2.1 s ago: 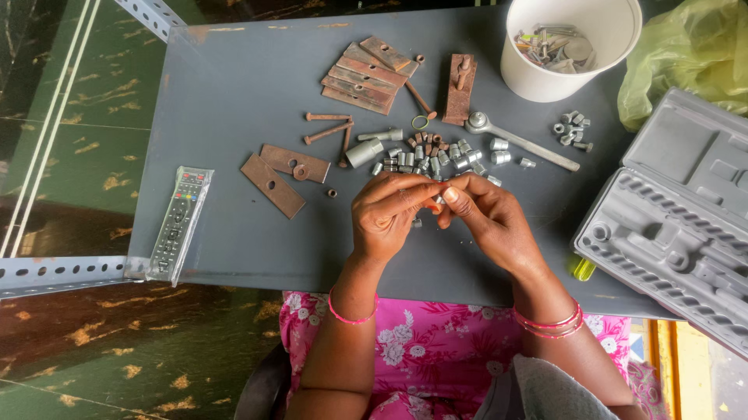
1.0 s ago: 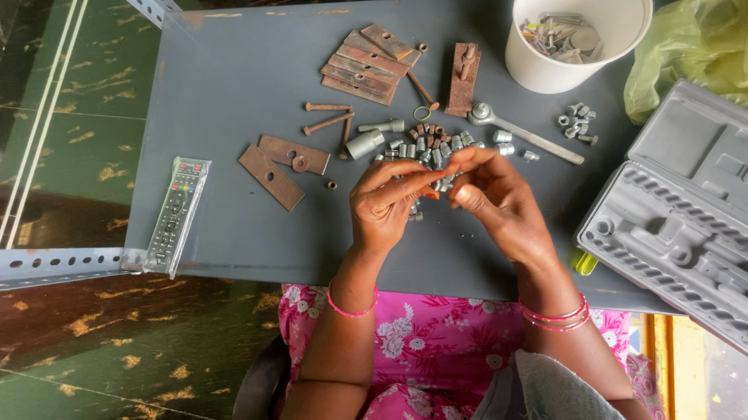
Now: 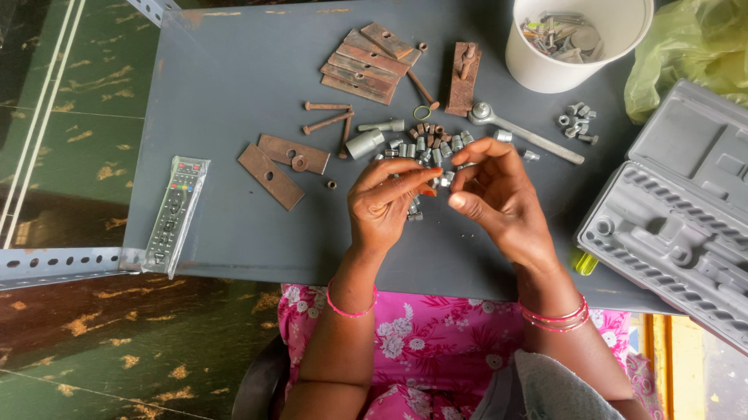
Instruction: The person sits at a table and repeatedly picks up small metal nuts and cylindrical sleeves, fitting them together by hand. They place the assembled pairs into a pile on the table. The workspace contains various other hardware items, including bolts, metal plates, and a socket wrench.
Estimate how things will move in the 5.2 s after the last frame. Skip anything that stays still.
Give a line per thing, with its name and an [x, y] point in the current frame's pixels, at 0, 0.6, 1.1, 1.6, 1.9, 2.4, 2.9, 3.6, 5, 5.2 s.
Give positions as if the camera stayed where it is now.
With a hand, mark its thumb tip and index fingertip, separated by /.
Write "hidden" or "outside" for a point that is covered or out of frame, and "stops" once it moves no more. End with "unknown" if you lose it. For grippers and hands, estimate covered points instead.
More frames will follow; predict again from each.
small silver bolt: [438, 181] [437, 180] [440, 183] [438, 184] [441, 182] [432, 177] [426, 194] [432, 183] [413, 179] [424, 180]
small silver hex nut: [446, 181] [445, 181] [448, 183] [445, 184] [450, 183] [441, 181] [432, 195] [446, 184] [448, 181] [438, 185]
left hand: [424, 178]/[433, 165] [425, 179]/[435, 163] [424, 181]/[435, 166] [425, 179]/[434, 165] [425, 181]/[434, 167] [426, 174]/[428, 160] [425, 174]/[418, 192] [428, 184]/[432, 166] [404, 169]/[418, 173] [422, 178]/[425, 175]
right hand: [458, 202]/[470, 163] [444, 191]/[449, 169] [454, 205]/[459, 162] [453, 183]/[437, 165] [460, 196]/[463, 151] [444, 194]/[446, 171] [434, 205]/[435, 183] [444, 197]/[451, 177] [445, 190]/[450, 172] [437, 199]/[435, 172]

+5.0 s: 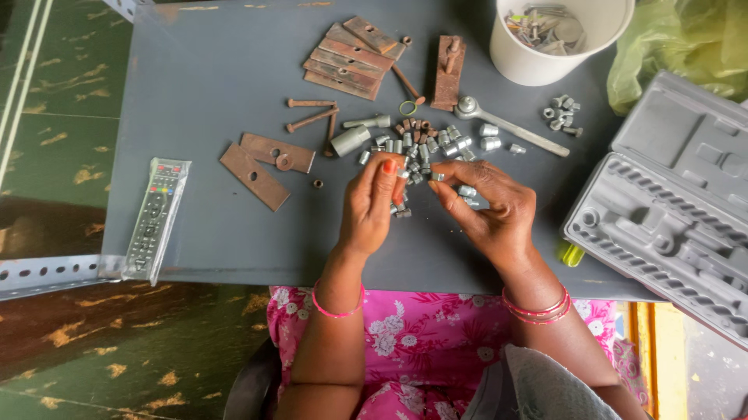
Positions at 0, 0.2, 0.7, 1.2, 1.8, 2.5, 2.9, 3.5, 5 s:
small silver bolt: [403, 174] [414, 175] [407, 182] [521, 143] [569, 127] hidden hidden hidden hidden
small silver hex nut: [438, 176] [428, 180] [419, 185] [525, 144] [574, 131] hidden hidden hidden hidden
left hand: [393, 164]/[408, 168] [412, 173]/[414, 169] [400, 172]/[409, 188] [387, 163]/[392, 182] [388, 164]/[390, 179] [353, 152]/[357, 146] [352, 152]/[358, 147] [391, 162]/[392, 156] [427, 197]/[443, 182]
right hand: [435, 185]/[440, 167] [428, 194]/[425, 167] [417, 194]/[417, 174] [520, 154]/[522, 138] [572, 122]/[579, 113] [493, 177]/[494, 166] [459, 208]/[455, 195] [459, 217]/[461, 200] [448, 206]/[438, 194]

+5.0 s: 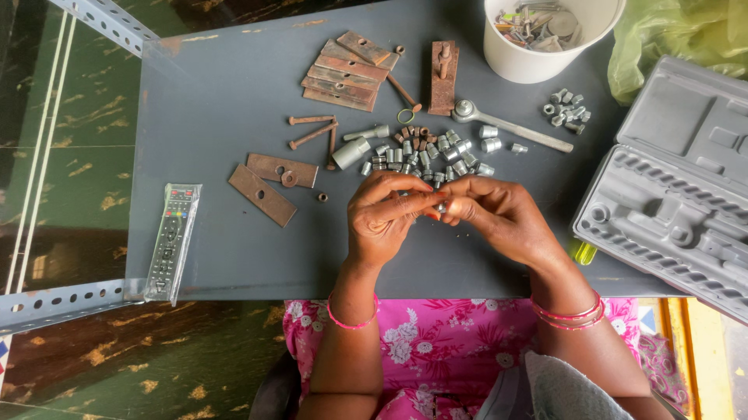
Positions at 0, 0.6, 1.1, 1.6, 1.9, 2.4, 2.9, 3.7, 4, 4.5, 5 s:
small silver bolt: [437, 208] [435, 201] [434, 200] [430, 200] [426, 198] [428, 196] [429, 199] [430, 194] stops
small silver hex nut: [443, 208] [443, 201] [442, 199] [438, 199] [436, 195] [437, 194] stops
left hand: [427, 203]/[439, 188] [422, 201]/[434, 186] [420, 196]/[433, 185] [416, 194]/[429, 183] [417, 192]/[428, 180] [415, 192]/[428, 175] [421, 194]/[432, 181] [421, 191]/[428, 178] stops
right hand: [449, 209]/[438, 199] [449, 213]/[445, 193] [447, 211]/[435, 185] [449, 194]/[431, 194] [441, 197]/[430, 191] [449, 187]/[436, 191] [448, 192]/[432, 194] [450, 199]/[435, 174] [445, 199]/[435, 186] [447, 199]/[436, 182] [449, 204]/[443, 177]

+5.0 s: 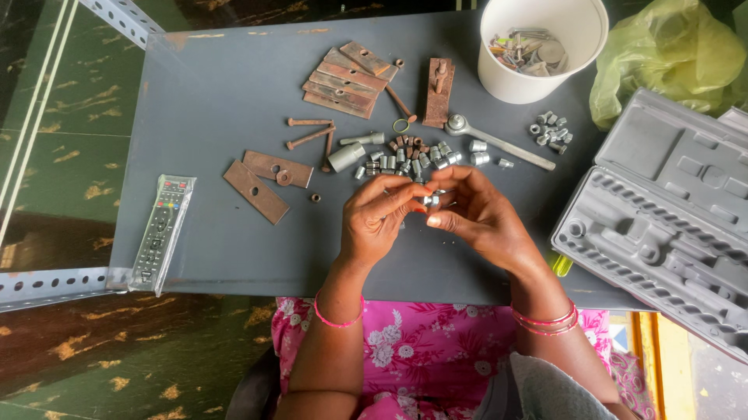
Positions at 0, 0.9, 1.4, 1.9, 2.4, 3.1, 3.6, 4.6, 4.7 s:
small silver bolt: [428, 201] [427, 201] [427, 202] [428, 199] [427, 194] [419, 211] [422, 199] [397, 194] [384, 191]
left hand: [413, 195]/[424, 185] [412, 196]/[427, 187] [412, 197]/[427, 187] [412, 193]/[425, 183] [425, 197]/[430, 180] [415, 195]/[407, 204] [425, 205]/[420, 189] [386, 178]/[398, 194] [372, 174]/[391, 191]
right hand: [440, 213]/[436, 188] [441, 204]/[423, 200] [442, 202]/[424, 203] [438, 206]/[427, 195] [437, 209]/[434, 192] [428, 223]/[428, 205] [435, 214]/[434, 195] [433, 218]/[435, 198] [437, 212]/[439, 193]

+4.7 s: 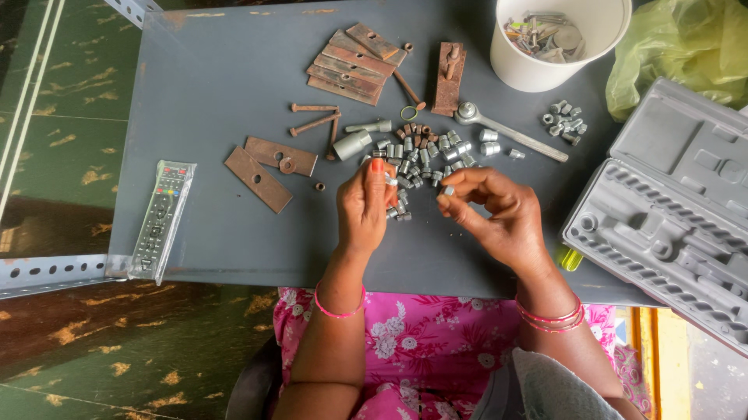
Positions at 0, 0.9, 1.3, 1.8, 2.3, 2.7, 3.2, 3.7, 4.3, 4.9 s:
small silver bolt: [390, 181] [438, 199] [555, 156] [563, 114] hidden hidden hidden hidden hidden hidden
small silver hex nut: [449, 190] [442, 204] [559, 159] [568, 119] hidden hidden hidden hidden hidden hidden
small silver bolt with nut: hidden hidden hidden hidden hidden [442, 180] [439, 178] [452, 189] [453, 195] [453, 200]
left hand: [379, 163]/[397, 181] [424, 201]/[430, 168] [403, 183]/[409, 170] [399, 181]/[405, 169] [323, 156]/[316, 129] [321, 155]/[311, 128] [383, 171]/[381, 147] [450, 195]/[447, 172] [436, 193]/[451, 177] [443, 198]/[452, 180]
right hand: [445, 203]/[447, 184] [435, 209]/[427, 195] [559, 156]/[552, 143] [576, 111]/[564, 101] [497, 164]/[492, 148] [432, 189]/[436, 170] [445, 188]/[454, 175] [463, 184]/[448, 178] [458, 202]/[447, 191] [460, 193]/[444, 200]

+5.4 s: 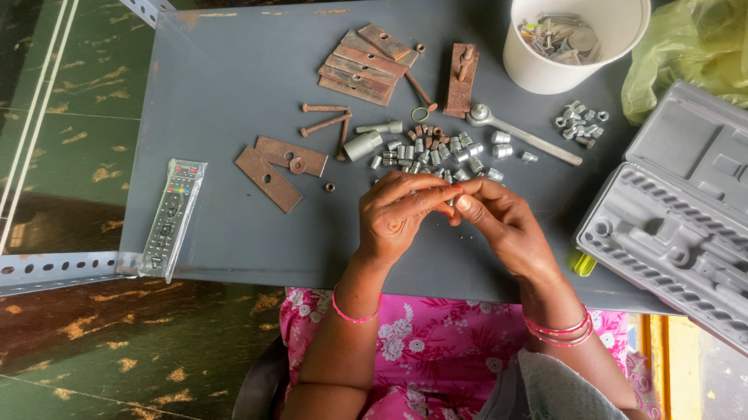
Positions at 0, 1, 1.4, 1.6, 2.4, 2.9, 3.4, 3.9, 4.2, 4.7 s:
left hand: [446, 199]/[455, 183] [445, 201]/[453, 186] [439, 198]/[452, 182] [433, 195]/[449, 179] [433, 191]/[446, 178] [440, 188]/[451, 172] [439, 189]/[449, 174] [433, 181]/[441, 169] [434, 183]/[444, 168] [441, 186]/[447, 172]
right hand: [459, 199]/[446, 198] [468, 194]/[449, 194] [462, 203]/[450, 195] [465, 210]/[469, 185] [462, 209]/[462, 185] [460, 203]/[453, 188] [461, 202]/[460, 190] [448, 209]/[463, 187] [456, 200]/[462, 184] [458, 189]/[461, 173]

